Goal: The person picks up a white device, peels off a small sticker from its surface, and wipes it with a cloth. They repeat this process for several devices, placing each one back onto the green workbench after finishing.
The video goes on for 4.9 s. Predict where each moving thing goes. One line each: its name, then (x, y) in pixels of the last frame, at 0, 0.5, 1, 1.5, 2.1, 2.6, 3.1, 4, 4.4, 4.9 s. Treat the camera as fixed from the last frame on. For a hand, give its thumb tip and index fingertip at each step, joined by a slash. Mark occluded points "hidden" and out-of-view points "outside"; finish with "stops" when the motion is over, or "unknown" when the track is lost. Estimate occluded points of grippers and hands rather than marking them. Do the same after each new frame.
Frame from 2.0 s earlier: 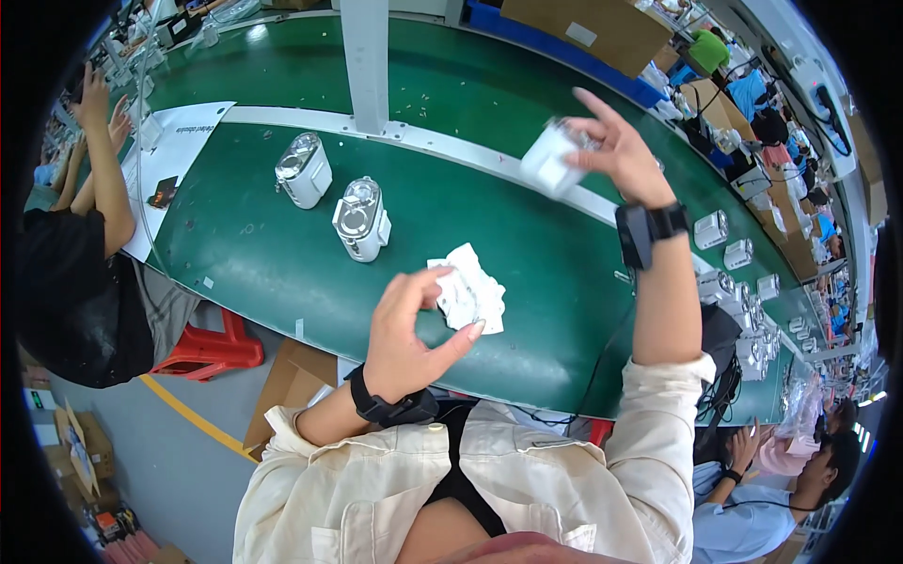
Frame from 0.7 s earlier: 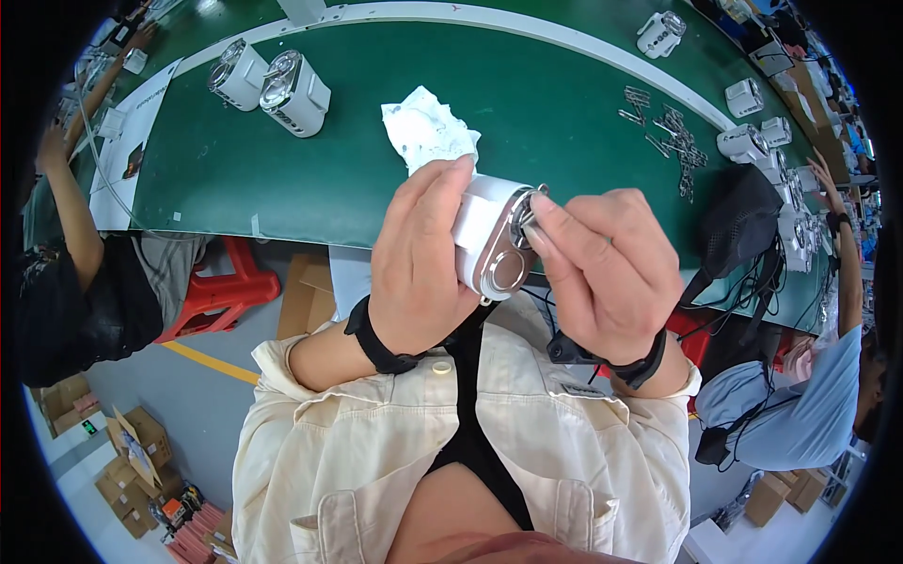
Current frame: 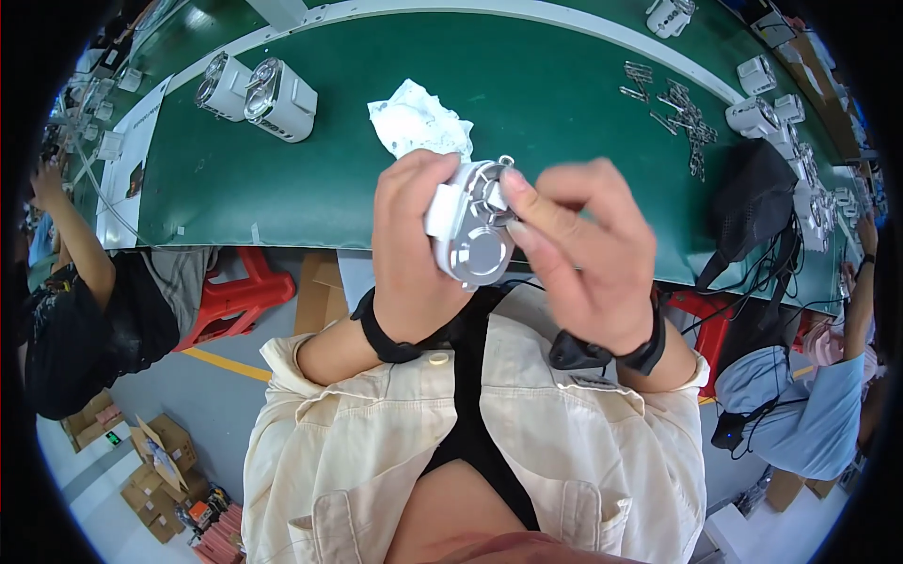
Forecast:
white device with chrome top: (471, 223) (489, 251) (482, 246) (476, 217) outside (616, 1) stops
white device with chrome top: (281, 100) (281, 100) (281, 100) (281, 100) (281, 100) (308, 109) (420, 209) (465, 254) (468, 251) (465, 225)
left hand: (501, 230)/(458, 157) (511, 257)/(481, 172) (514, 262)/(475, 159) (506, 244)/(433, 123) (317, 112)/(234, 98) (347, 131)/(302, 81) (453, 203)/(386, 145) (486, 240)/(460, 179) (499, 254)/(459, 178) (494, 243)/(451, 162)
right hand: (529, 231)/(518, 179) (518, 246)/(480, 168) (511, 221)/(466, 167) (500, 152)/(440, 135) outside outside (445, 241)/(444, 207) (494, 227)/(471, 142) (492, 237)/(429, 171) (477, 191)/(426, 153)

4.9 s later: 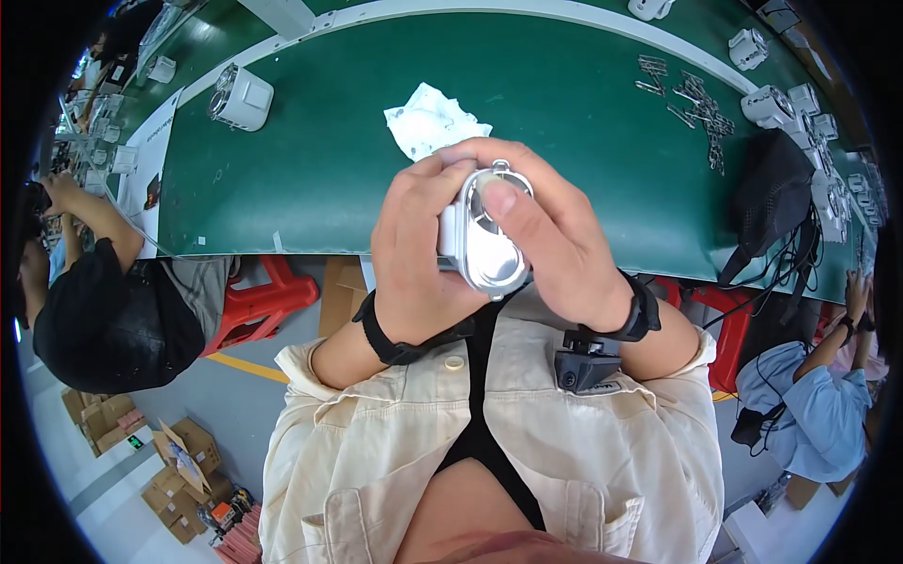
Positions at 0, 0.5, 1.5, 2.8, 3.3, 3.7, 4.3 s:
white device with chrome top: (487, 230) (485, 233) (516, 134) (683, 13) stops
white device with chrome top: (241, 97) (241, 97) (241, 97) (484, 211) (491, 221) (502, 241) (499, 250)
left hand: (516, 244)/(469, 166) (507, 248)/(465, 170) (471, 213)/(387, 103) (487, 212)/(453, 148) (485, 217)/(470, 157) (498, 237)/(486, 174) (505, 238)/(485, 187)
right hand: (497, 195)/(444, 157) (487, 222)/(443, 169) (548, 67)/(495, 73) (510, 240)/(509, 205) (517, 221)/(506, 183) (513, 244)/(492, 129) (512, 247)/(447, 155)

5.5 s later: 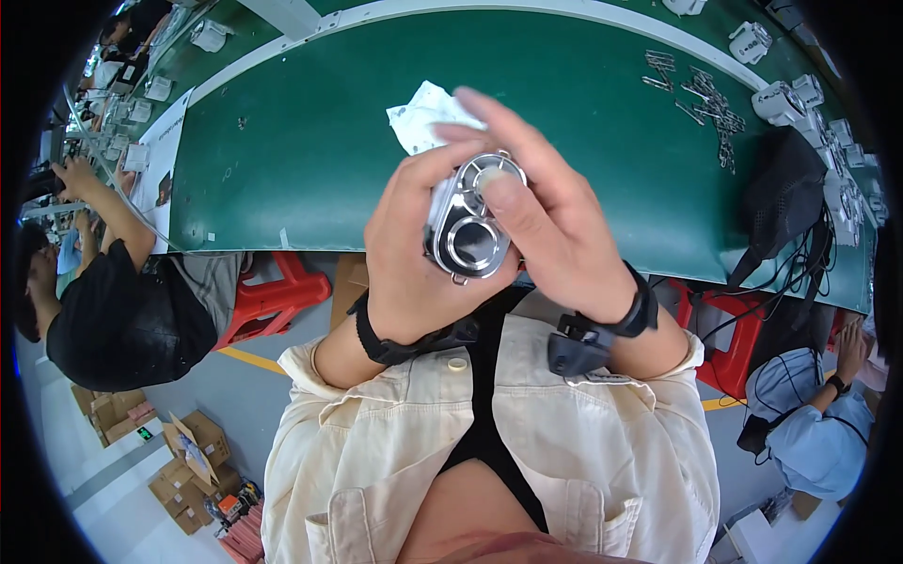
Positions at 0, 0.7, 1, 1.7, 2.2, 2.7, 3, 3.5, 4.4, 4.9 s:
white device with chrome top: (473, 214) (467, 221) (460, 220) (472, 239) (476, 241) (418, 222) (330, 178) (365, 25) outside outside
crumpled white cloth: (429, 118) (429, 118) (429, 118) (429, 118) (429, 118) (429, 118) (433, 133) (441, 144) (493, 41) (500, 34)
left hand: (510, 236)/(469, 146) (496, 214)/(457, 147) (493, 218)/(444, 151) (523, 229)/(437, 172) (528, 240)/(451, 173) (472, 229)/(404, 160) (349, 167)/(315, 126) (422, 41)/outside outside outside
right hand: (492, 185)/(459, 122) (508, 208)/(512, 145) (514, 212)/(515, 136) (474, 232)/(426, 135) (489, 210)/(447, 133) (529, 120)/(492, 84) (454, 130)/(446, 119) (452, 137)/(456, 123) (503, 37)/(506, 24) outside

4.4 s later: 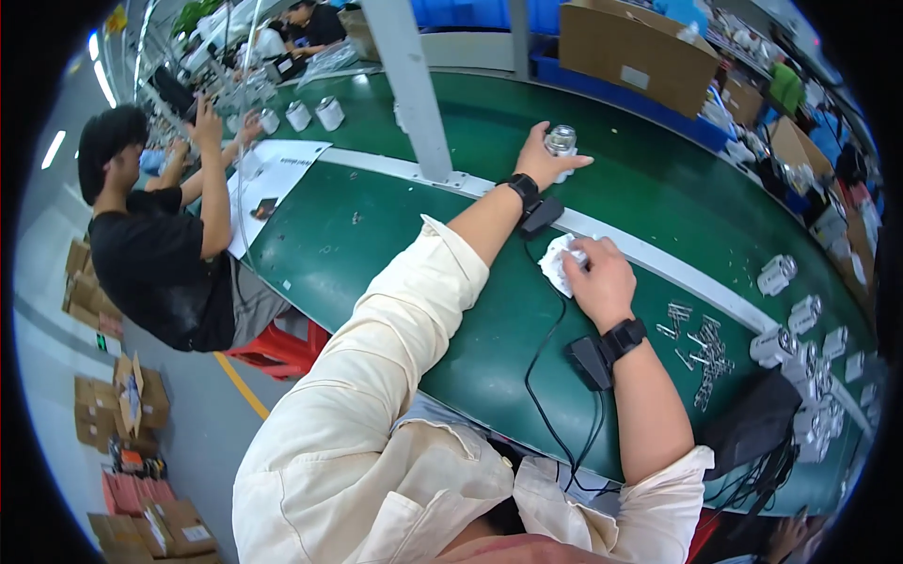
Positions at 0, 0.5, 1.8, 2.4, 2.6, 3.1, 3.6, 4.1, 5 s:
white device with chrome top: (560, 148) (591, 162) stops
white device with chrome top: (418, 116) (418, 116) (418, 116) (418, 116) (423, 111) (430, 101) (505, 189) (507, 252) (521, 286)
left hand: (582, 157)/(547, 126) (529, 144)/(519, 142) (518, 172)/(509, 169) (507, 136)/(466, 103) (478, 119)/(434, 96) (455, 104)/(432, 113) (503, 198)/(507, 164) (509, 255)/(524, 229) (543, 341)/(535, 259)
right hand: (572, 257)/(579, 245) (661, 230)/(664, 209) (637, 227)/(628, 220) (628, 234)/(619, 232) (617, 236)/(608, 235) (610, 228)/(601, 227) (616, 235)/(613, 234) (624, 236)/(623, 238) (563, 322)/(576, 303)

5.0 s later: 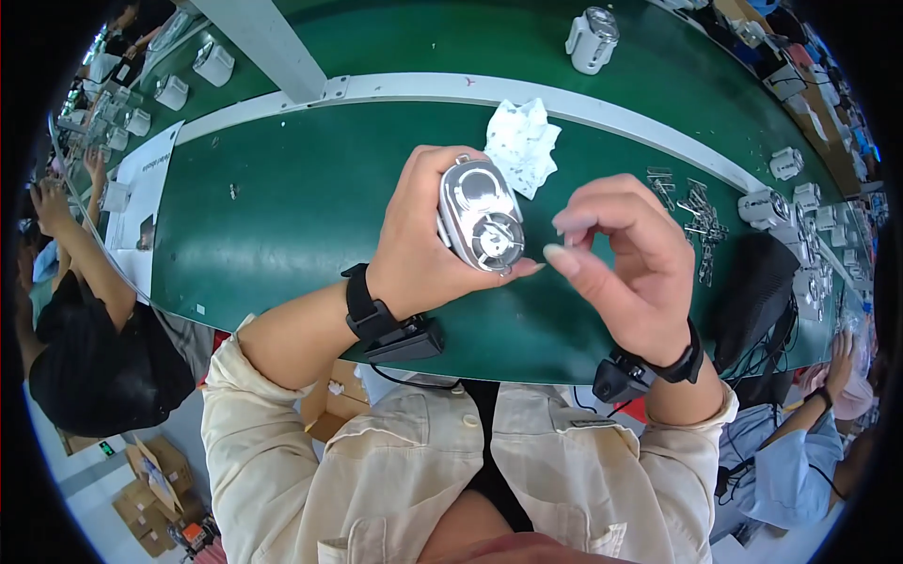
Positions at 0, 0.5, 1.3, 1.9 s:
white device with chrome top: (480, 214) (498, 239) (491, 235) (494, 244)
left hand: (521, 262)/(480, 160) (532, 312)/(511, 198) (533, 299)/(471, 189) (527, 270)/(479, 203)
right hand: (557, 250)/(569, 221) (551, 268)/(547, 228) (535, 261)/(543, 239) (541, 248)/(516, 212)

